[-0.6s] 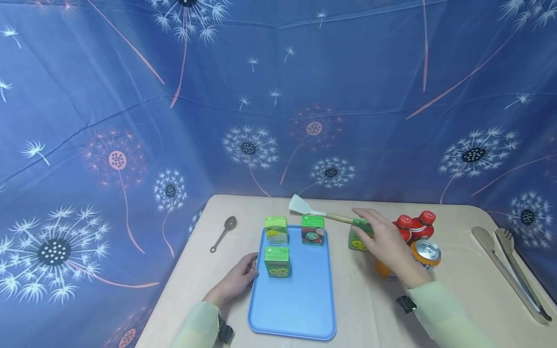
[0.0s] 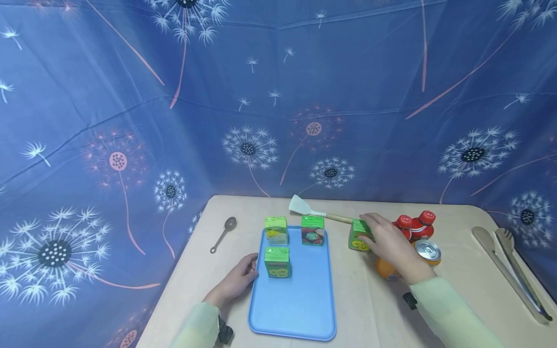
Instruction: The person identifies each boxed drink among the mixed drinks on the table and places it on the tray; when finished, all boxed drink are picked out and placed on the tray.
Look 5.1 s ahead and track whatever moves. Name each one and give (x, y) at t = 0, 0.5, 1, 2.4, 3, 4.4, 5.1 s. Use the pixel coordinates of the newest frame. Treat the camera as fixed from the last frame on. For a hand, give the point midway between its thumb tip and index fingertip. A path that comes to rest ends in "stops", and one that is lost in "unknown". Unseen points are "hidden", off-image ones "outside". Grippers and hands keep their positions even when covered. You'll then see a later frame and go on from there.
green juice box with yellow fruit print: (362, 235) (362, 236) (362, 236) (362, 236) (361, 236) (352, 244) (342, 250)
right hand: (367, 229) (368, 229) (368, 230) (369, 230) (370, 230) (356, 237) (344, 242)

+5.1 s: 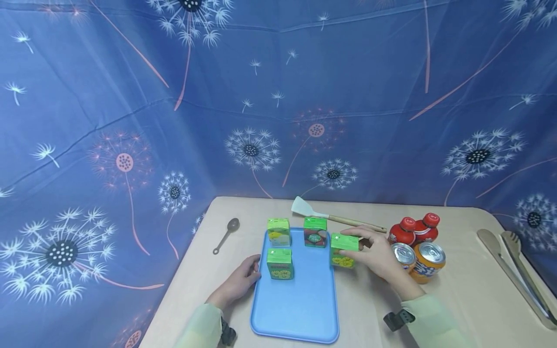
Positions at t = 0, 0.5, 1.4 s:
green juice box with yellow fruit print: (345, 251) (335, 253) (319, 258)
right hand: (347, 243) (337, 247) (321, 251)

